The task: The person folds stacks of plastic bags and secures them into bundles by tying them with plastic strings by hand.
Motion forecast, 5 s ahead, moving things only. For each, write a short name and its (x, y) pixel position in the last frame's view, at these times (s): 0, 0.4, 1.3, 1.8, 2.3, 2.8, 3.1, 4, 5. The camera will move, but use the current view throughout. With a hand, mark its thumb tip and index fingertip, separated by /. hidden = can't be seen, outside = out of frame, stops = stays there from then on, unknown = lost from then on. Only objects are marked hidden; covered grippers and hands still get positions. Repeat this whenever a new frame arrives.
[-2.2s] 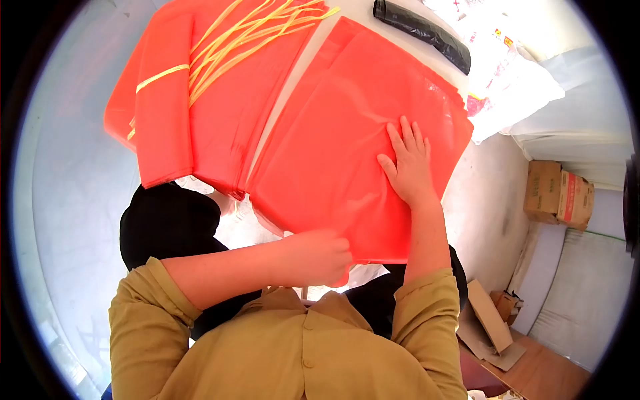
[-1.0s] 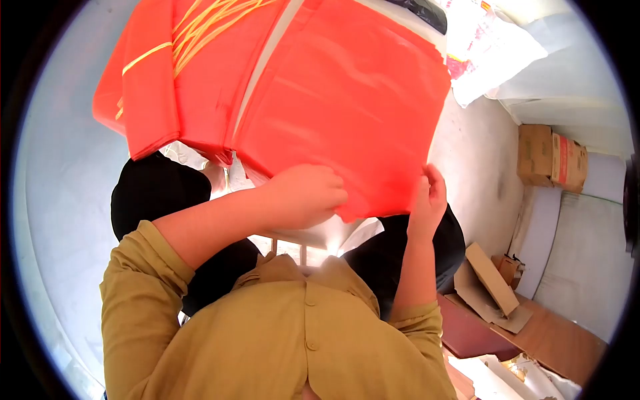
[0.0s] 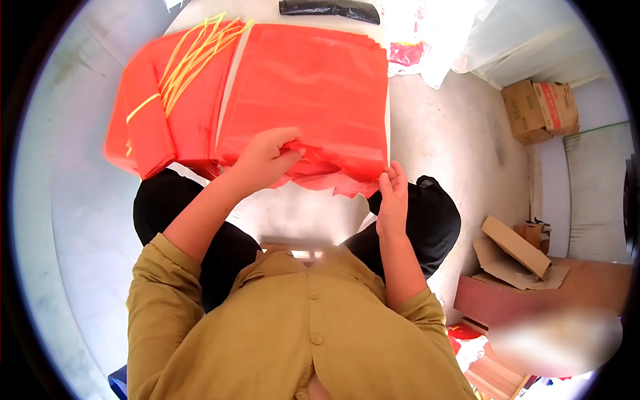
left hand: (300, 152)/(296, 148) (306, 144)/(302, 140) (292, 197)/(296, 180) (218, 157)/(214, 149) (226, 150)/(224, 145) (238, 201)/(231, 190) (240, 187)/(223, 159) (278, 177)/(297, 157) (286, 174)/(292, 169)
right hand: (385, 172)/(392, 161) (383, 166)/(389, 158) (304, 195)/(303, 183) (316, 176)/(314, 169) (316, 177)/(315, 169) (308, 197)/(304, 191) (311, 198)/(305, 193) (312, 196)/(306, 190) (379, 168)/(386, 159)

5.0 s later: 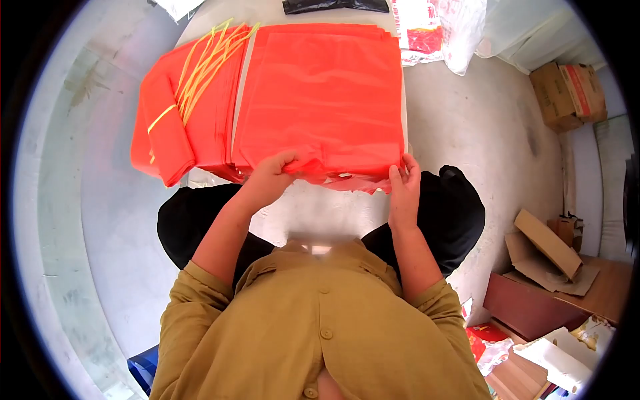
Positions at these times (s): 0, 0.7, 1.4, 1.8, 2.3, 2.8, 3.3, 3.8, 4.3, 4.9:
batch of red plastic bags: (322, 108) (322, 115) (307, 104) (309, 105) (311, 105) (312, 105) (315, 103) (314, 106) (315, 101) (321, 100)
left hand: (297, 175)/(303, 170) (295, 187)/(302, 176) (292, 193)/(304, 185) (291, 194)/(302, 187) (290, 193)/(302, 185) (297, 177)/(304, 168) (300, 164)/(301, 155) (272, 179)/(285, 156) (260, 156)/(258, 150) (269, 122)/(261, 113)
right hand: (394, 165)/(402, 154) (371, 225)/(393, 197) (336, 135)/(325, 141) (338, 129)/(324, 140) (316, 155)/(314, 143) (316, 155)/(308, 151) (323, 189)/(311, 174) (332, 180)/(320, 163) (345, 170)/(336, 162) (371, 141)/(375, 125)

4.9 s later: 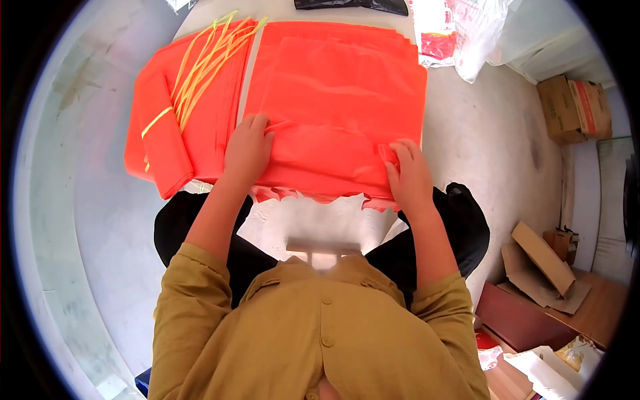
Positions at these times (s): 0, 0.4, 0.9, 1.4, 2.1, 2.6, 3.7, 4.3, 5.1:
batch of red plastic bags: (335, 115) (334, 118) (336, 111) (335, 117) (335, 116) (345, 133) (352, 133) (334, 180) (335, 183)
left hand: (276, 136)/(267, 125) (262, 160)/(274, 135) (259, 151)/(258, 143) (272, 106)/(259, 101) (271, 149)/(283, 116) (265, 131)/(269, 113) (307, 151)/(316, 142) (317, 208)/(319, 191) (323, 215)/(325, 198)
right hand: (386, 164)/(392, 147) (393, 187)/(386, 165) (421, 171)/(418, 158) (409, 119)/(411, 116) (395, 156)/(388, 123) (433, 135)/(424, 129) (420, 106)/(416, 87) (287, 207)/(283, 182) (324, 142)/(333, 111)

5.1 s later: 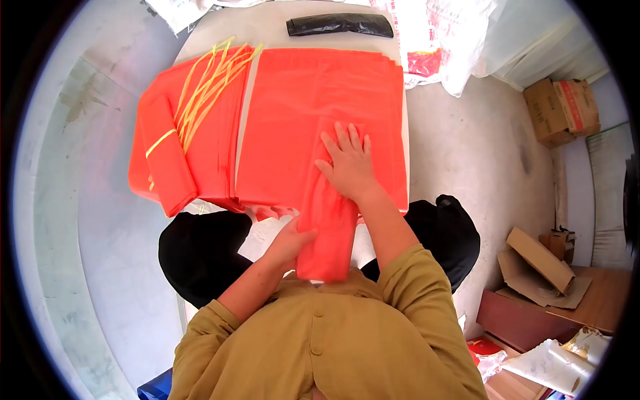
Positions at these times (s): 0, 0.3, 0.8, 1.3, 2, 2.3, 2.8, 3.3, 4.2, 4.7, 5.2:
batch of red plastic bags: (330, 200) (331, 202) (331, 197) (331, 190) (332, 182) (329, 188) (336, 206) (335, 204) (338, 196) (328, 170) (333, 174)
yellow plastic string: hidden hidden hidden hidden hidden hidden hidden hidden (241, 140) (296, 178) (334, 172)
left hand: (319, 229)/(321, 214) (321, 237)/(320, 217) (318, 248)/(320, 234) (317, 246)/(322, 238) (320, 239)/(322, 237) (319, 246)/(324, 241) (331, 259)/(337, 244) (304, 237)/(298, 220) (242, 147)/(238, 145) (314, 171)/(320, 168) (289, 162)/(293, 161)
right hand: (319, 162)/(326, 133) (315, 163)/(325, 131) (313, 155)/(328, 122) (324, 129)/(334, 121) (328, 113)/(337, 118) (332, 110)/(336, 103) (346, 218)/(369, 189) (340, 212)/(363, 175) (346, 196)/(350, 178) (335, 179)/(339, 156) (381, 172)/(381, 170)

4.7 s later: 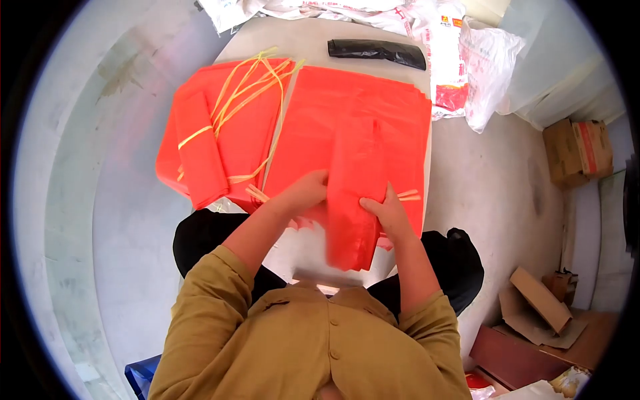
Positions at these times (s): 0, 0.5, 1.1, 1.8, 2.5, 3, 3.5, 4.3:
batch of red plastic bags: (355, 190) (359, 195) (359, 195) (359, 196) (358, 196) (359, 199) (335, 229) (269, 266)
yellow plastic string: (325, 193) (359, 193) (355, 179) (353, 179) (353, 189) (355, 195) (336, 225) (278, 283)
left hand: (343, 189)/(348, 187) (320, 178)/(323, 177) (338, 190)/(342, 182) (347, 182)/(342, 179) (338, 187)/(334, 185) (341, 195)/(336, 192) (324, 231)/(329, 223) (263, 289)/(271, 254)
right hand: (361, 199)/(367, 178) (403, 199)/(402, 197) (367, 183)/(361, 177) (360, 184)/(355, 179) (362, 188)/(362, 178) (373, 189)/(366, 186) (349, 216)/(343, 213) (292, 303)/(277, 291)

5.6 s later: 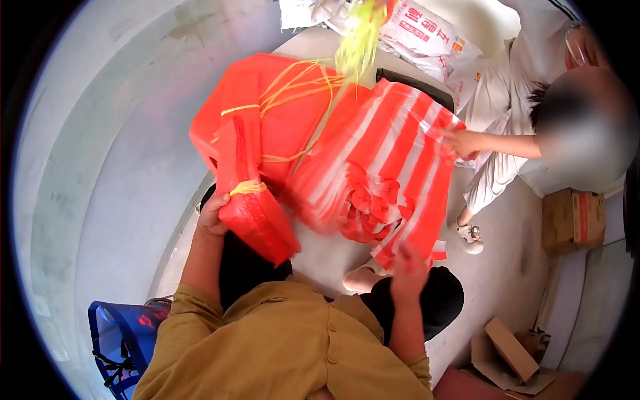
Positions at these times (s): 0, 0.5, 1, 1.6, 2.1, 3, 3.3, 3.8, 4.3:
batch of red plastic bags: (248, 190) (313, 166) (317, 174) (394, 153) (395, 163) (398, 158) stops
yellow plastic string: (246, 188) (319, 158) (324, 167) (409, 136) (392, 153) (386, 149) (389, 146) (398, 148) (395, 146)
stack of red and white striped plastic bags: (380, 165) (398, 163) (384, 152) (378, 146) stops
left hand: (226, 196)/(243, 174) (305, 158)/(310, 151) (306, 169)/(308, 162) (389, 130)/(393, 122) (379, 153)/(372, 147) (378, 148)/(373, 145) (381, 151)/(377, 149) (393, 150)/(398, 143) (390, 152)/(388, 153)
right hand: (396, 256)/(401, 244) (422, 209)/(441, 194) (417, 183)/(430, 165) (410, 190)/(418, 160) (408, 163)/(413, 155) (398, 153)/(396, 158) (394, 155)/(393, 154) (398, 151)/(392, 151) (398, 155)/(398, 148)

